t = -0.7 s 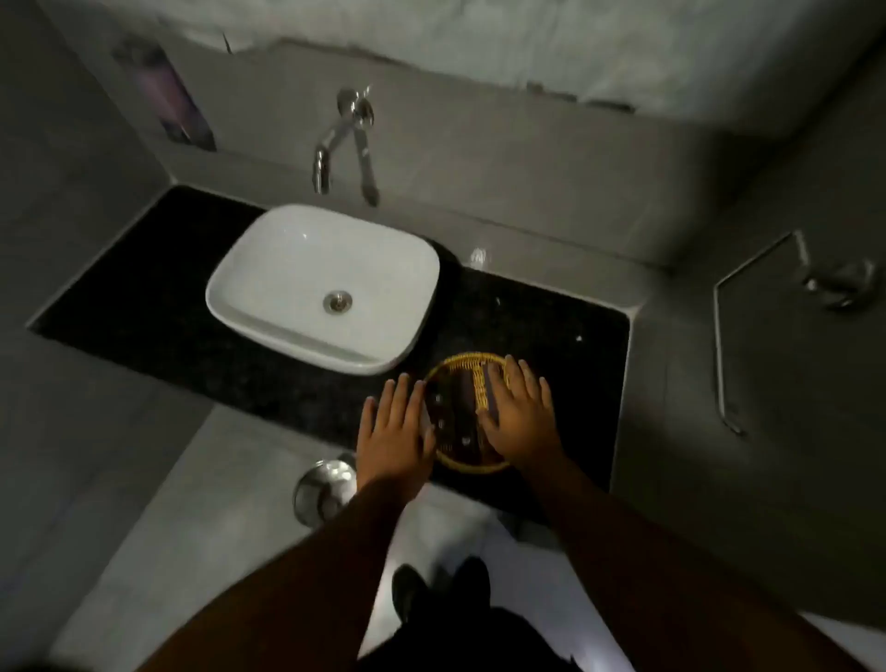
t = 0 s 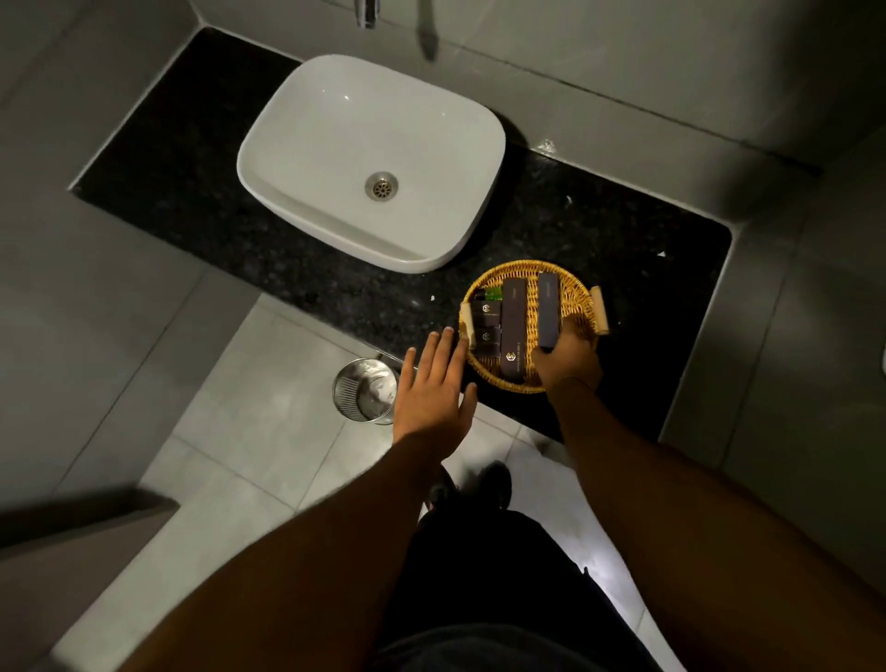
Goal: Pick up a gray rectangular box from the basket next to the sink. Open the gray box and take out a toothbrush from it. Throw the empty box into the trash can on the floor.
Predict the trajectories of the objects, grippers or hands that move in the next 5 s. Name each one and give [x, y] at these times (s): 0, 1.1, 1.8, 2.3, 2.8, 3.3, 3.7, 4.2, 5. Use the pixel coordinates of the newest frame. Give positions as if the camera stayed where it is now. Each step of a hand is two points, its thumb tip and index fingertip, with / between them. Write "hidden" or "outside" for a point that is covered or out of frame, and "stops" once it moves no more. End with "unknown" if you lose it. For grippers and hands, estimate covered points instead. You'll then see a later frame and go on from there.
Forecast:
gray rectangular box: [550, 309] [514, 328] [498, 326] [495, 326] [452, 288] [486, 311] [394, 314] [379, 326] [392, 374]
left hand: [473, 382]/[459, 336] [467, 286]/[478, 299] [447, 305]/[457, 330] [449, 299]/[454, 326] [452, 275]/[467, 298] [492, 324]/[491, 312] [469, 349]/[458, 331] [472, 374]/[459, 342] [395, 388]/[388, 371]
right hand: [537, 348]/[561, 331] [525, 359]/[526, 332] [529, 346]/[525, 317] [526, 347]/[522, 316] [466, 336]/[476, 303] [509, 262]/[489, 282] [483, 328]/[475, 334] [504, 362]/[494, 381] [510, 389]/[522, 413]

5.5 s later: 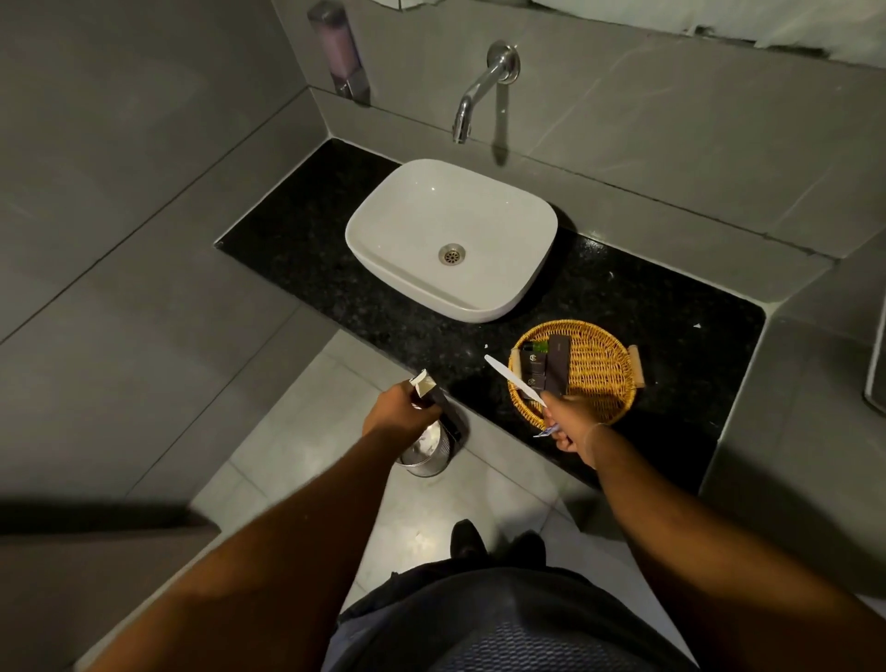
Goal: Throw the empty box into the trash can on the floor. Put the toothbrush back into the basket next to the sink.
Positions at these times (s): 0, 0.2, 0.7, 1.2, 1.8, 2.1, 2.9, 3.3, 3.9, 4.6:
gray rectangular box: [422, 396] [424, 429] [380, 429] [354, 413] [356, 395] hidden hidden hidden hidden hidden
white toothbrush: [521, 384] [508, 380] [460, 379] [425, 373] [421, 372] [439, 364] [568, 357] [561, 347] [586, 374] [584, 379]
small blue and white toothpaste packet: [548, 431] [533, 426] [488, 419] [451, 407] [441, 406] [459, 397] [588, 387] [615, 401] [599, 393] [618, 386]
left hand: [441, 409]/[430, 403] [422, 425]/[411, 414] [383, 427]/[373, 441] [359, 408]/[347, 415] [358, 390]/[354, 394] [394, 340]/[401, 327] [553, 363]/[559, 352] [546, 355]/[547, 361] [584, 370]/[581, 374] [588, 376]/[584, 383]
right hand: [542, 398]/[548, 416] [528, 389]/[531, 408] [481, 380]/[488, 405] [444, 369]/[446, 390] [441, 369]/[445, 385] [461, 355]/[463, 374] [579, 347]/[589, 366] [618, 375]/[611, 390] [603, 399]/[618, 382] [606, 384]/[610, 389]

